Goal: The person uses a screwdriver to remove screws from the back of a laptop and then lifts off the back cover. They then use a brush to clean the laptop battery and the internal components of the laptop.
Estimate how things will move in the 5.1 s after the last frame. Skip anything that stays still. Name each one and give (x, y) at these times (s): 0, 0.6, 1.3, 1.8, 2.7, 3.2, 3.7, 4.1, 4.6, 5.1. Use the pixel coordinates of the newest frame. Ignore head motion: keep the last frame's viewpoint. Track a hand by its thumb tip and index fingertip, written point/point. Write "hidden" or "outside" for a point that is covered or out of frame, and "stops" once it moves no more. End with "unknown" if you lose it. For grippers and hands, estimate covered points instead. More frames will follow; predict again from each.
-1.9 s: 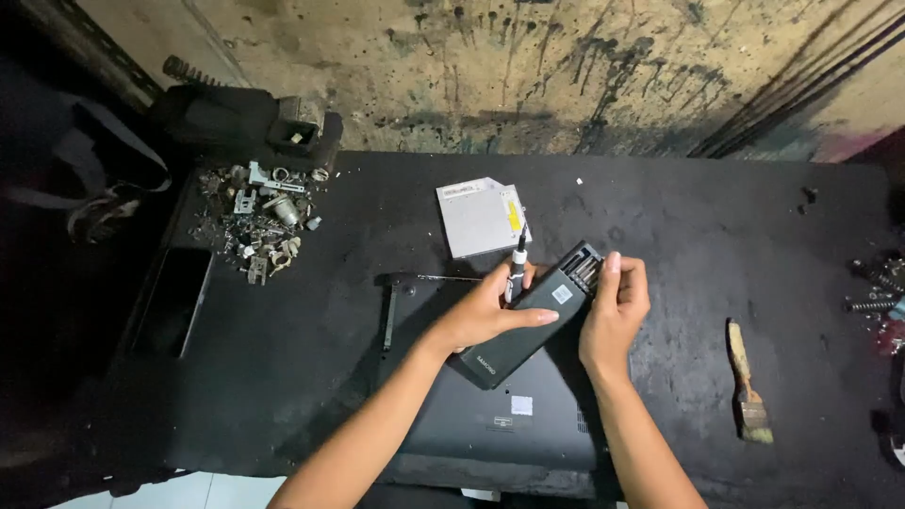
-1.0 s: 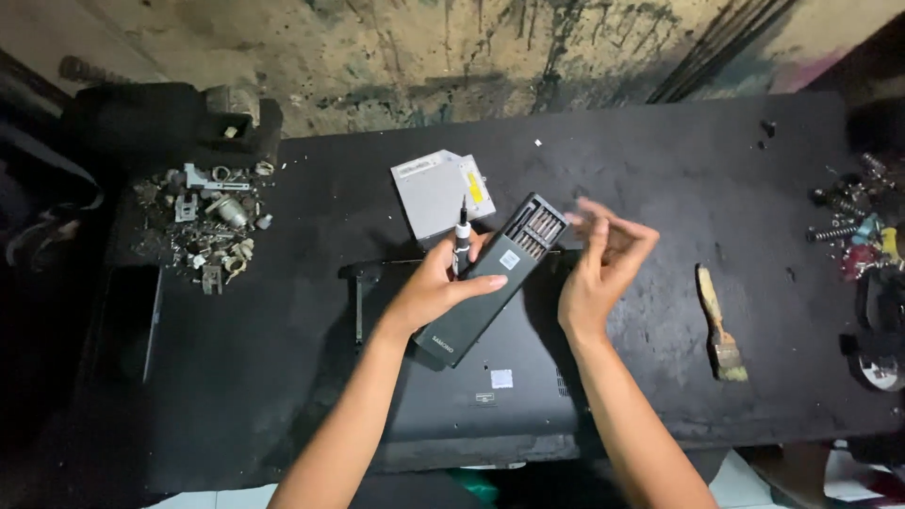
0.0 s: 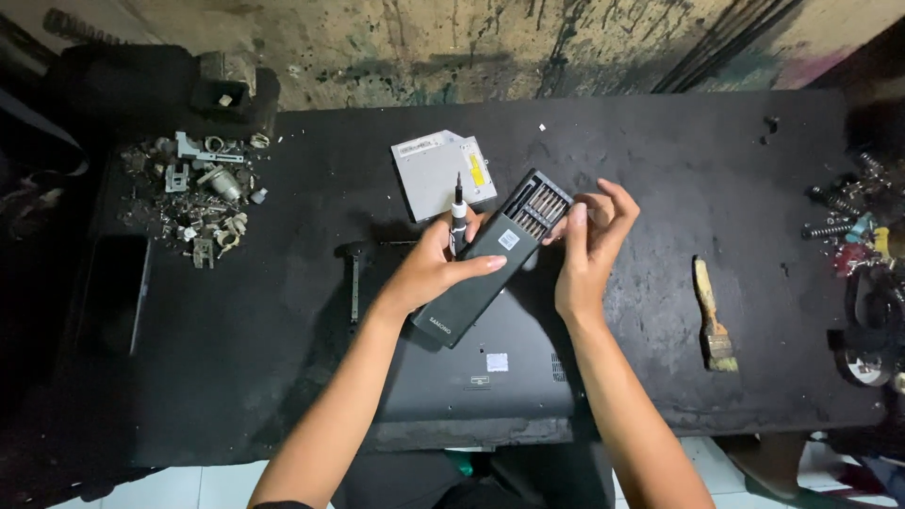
black and silver precision screwdriver: (458, 221) (464, 223) (453, 216) (465, 215) (464, 199) (503, 242) (536, 208) (509, 223) (497, 232) (505, 224)
dark grey screwdriver bit case: (485, 264) (489, 270) (476, 279) (494, 273) (651, 236) (643, 231) stops
left hand: (506, 269)/(471, 243) (514, 275)/(481, 249) (505, 252)/(466, 235) (493, 228)/(479, 234) (475, 213)/(461, 193) (529, 248)/(513, 209) (431, 228)/(428, 222) (591, 498)/(591, 499) (621, 498)/(620, 498) (612, 462)/(606, 452)
right hand: (583, 207)/(604, 187) (567, 213)/(568, 201) (545, 216)/(518, 225) (540, 211)/(533, 219) (637, 176)/(641, 172) (537, 229)/(534, 227) (523, 221)/(575, 180) (498, 239)/(525, 203) (479, 246)/(509, 211) (485, 232)/(532, 209)

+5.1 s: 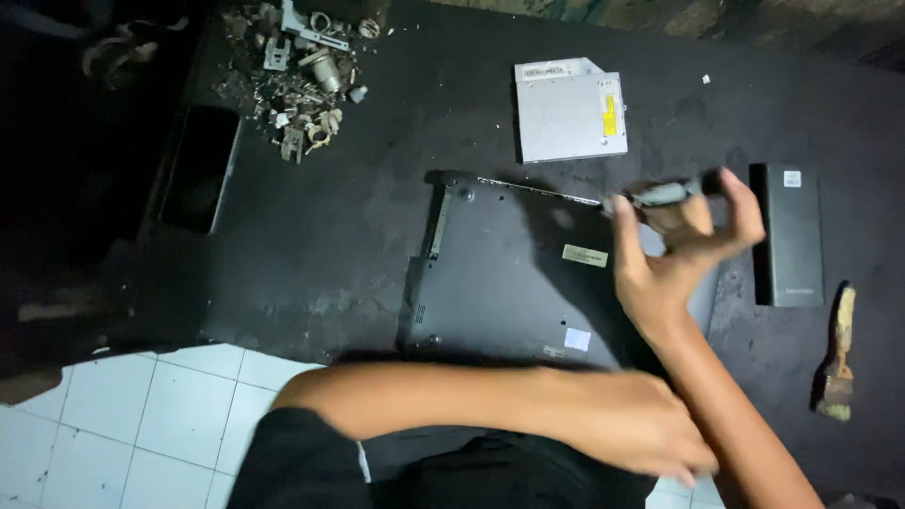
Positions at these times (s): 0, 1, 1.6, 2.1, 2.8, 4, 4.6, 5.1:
black and silver precision screwdriver: (660, 195) (509, 184) (495, 143) (463, 167) (573, 107) (761, 227) (793, 240) (765, 369)
left hand: (689, 485)/(680, 470) (513, 273)/(477, 211) (511, 271)/(473, 214) (513, 272)/(474, 236) (511, 274)/(480, 219) (509, 278)/(500, 222) stops
right hand: (622, 197)/(715, 185) (500, 202)/(512, 166) (479, 169)/(522, 111) (461, 191)/(461, 140) (549, 130)/(556, 139) (724, 240)/(812, 209) (753, 247)/(853, 239) (719, 369)/(824, 380)

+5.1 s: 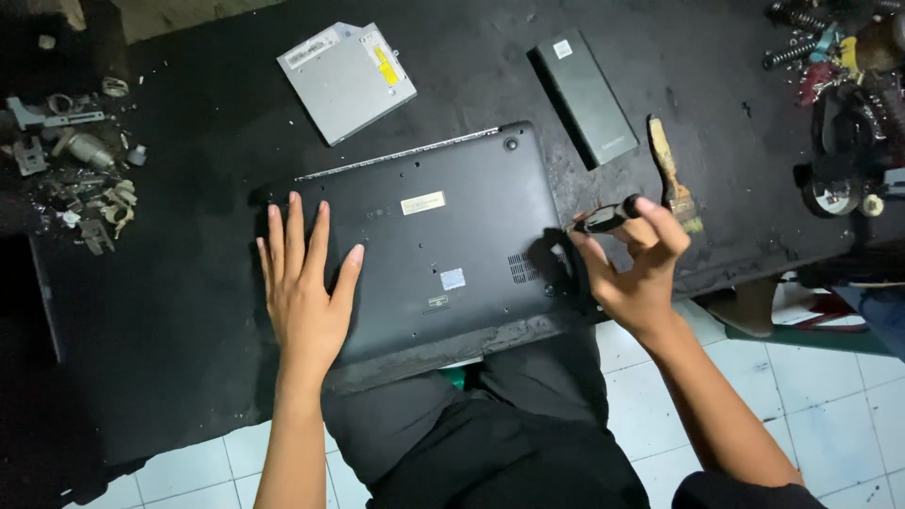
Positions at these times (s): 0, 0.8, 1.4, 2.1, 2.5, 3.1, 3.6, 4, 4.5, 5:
black and silver precision screwdriver: (602, 219) (586, 226) (605, 290) (579, 305) (528, 316) (504, 274) (439, 270) (440, 273) (437, 276) (441, 309)
right hand: (577, 239)/(639, 204) (555, 245)/(608, 215) (578, 306)/(636, 296) (541, 311)/(599, 299) (508, 323)/(545, 325) (475, 286)/(536, 272) (427, 281)/(452, 258) (432, 279)/(448, 268) (430, 283)/(444, 270) (425, 329)/(462, 286)

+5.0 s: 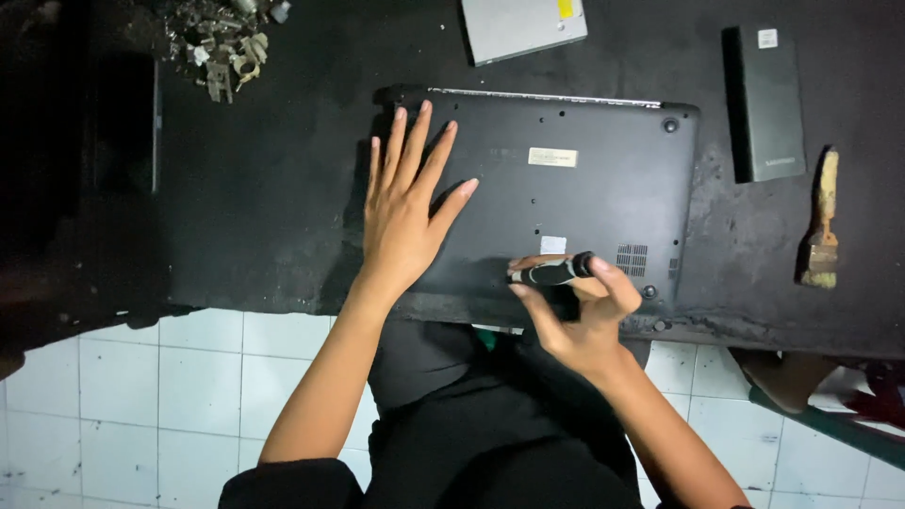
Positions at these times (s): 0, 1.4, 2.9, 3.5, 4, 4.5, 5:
black and silver precision screwdriver: (547, 271) (408, 271) (385, 185) (421, 36) (404, 54) outside (474, 47)
left hand: (475, 186)/(455, 124) (384, 285)/(409, 165) (384, 298)/(396, 151) (394, 288)/(412, 142) (393, 289)/(412, 144) (391, 293)/(410, 144) (378, 289)/(408, 145)
right hand: (517, 285)/(588, 256) (402, 284)/(425, 264) (388, 201)/(389, 180) (408, 77)/outside (393, 87)/(406, 12) (433, 34)/outside (454, 92)/outside

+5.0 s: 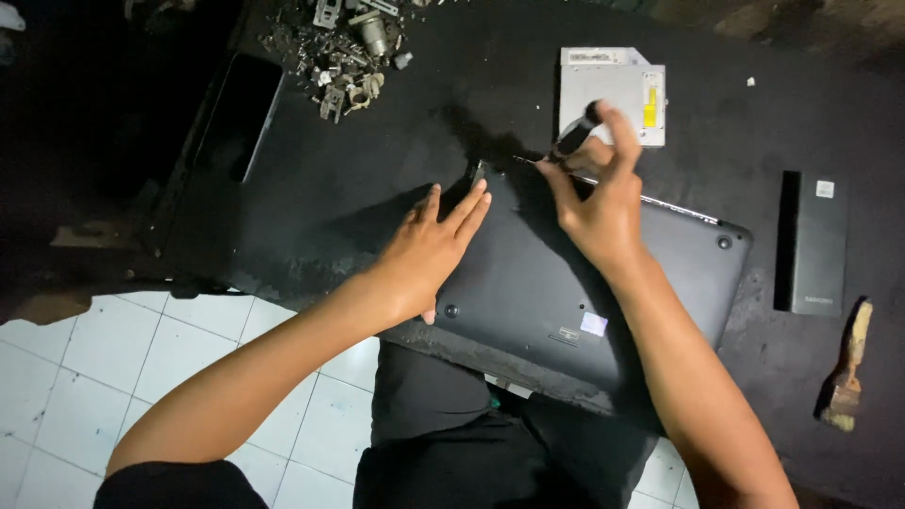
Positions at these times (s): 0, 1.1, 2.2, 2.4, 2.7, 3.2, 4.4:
black and silver precision screwdriver: (573, 137) (691, 120) (648, 187) (653, 186) (859, 203) (814, 224) (777, 361)
right hand: (541, 167)/(611, 108) (635, 139)/(756, 94) (626, 201)/(676, 167) (636, 208)/(675, 168) (800, 204)/outside (763, 226)/(875, 217) (730, 362)/(820, 376)

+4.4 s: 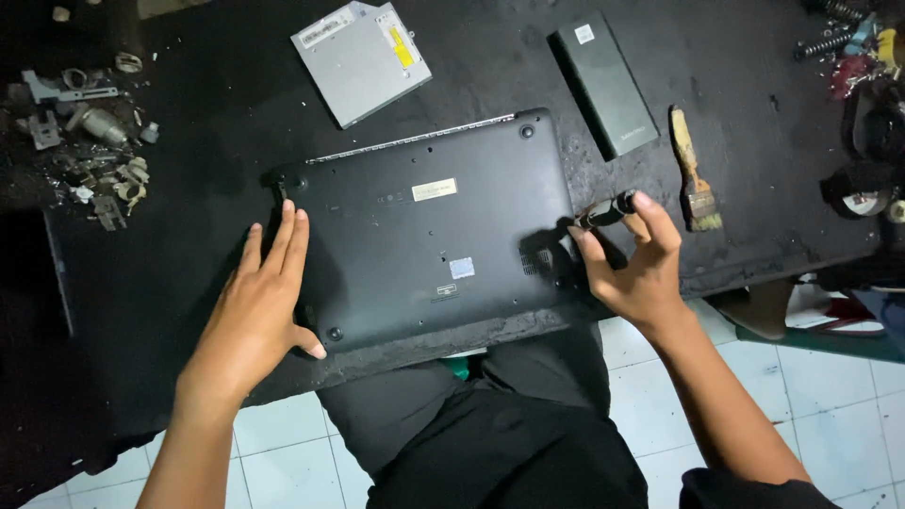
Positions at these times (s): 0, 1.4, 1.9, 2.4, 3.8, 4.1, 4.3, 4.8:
black and silver precision screwdriver: (604, 213) (586, 303) (554, 300) (519, 276) (412, 341) (334, 341) (313, 351) (459, 246)
left hand: (321, 356)/(302, 214) (322, 355)/(304, 213) (319, 357)/(302, 214) (318, 362)/(300, 216) (312, 359)/(296, 216) (308, 350)/(298, 218) (303, 344)/(296, 218) (315, 360)/(296, 216)
right hand: (581, 234)/(629, 210) (570, 310)/(623, 314) (542, 310)/(584, 312) (499, 278)/(533, 273) (408, 336)/(411, 344) (338, 362)/(339, 334) (326, 362)/(303, 346) (426, 259)/(478, 267)

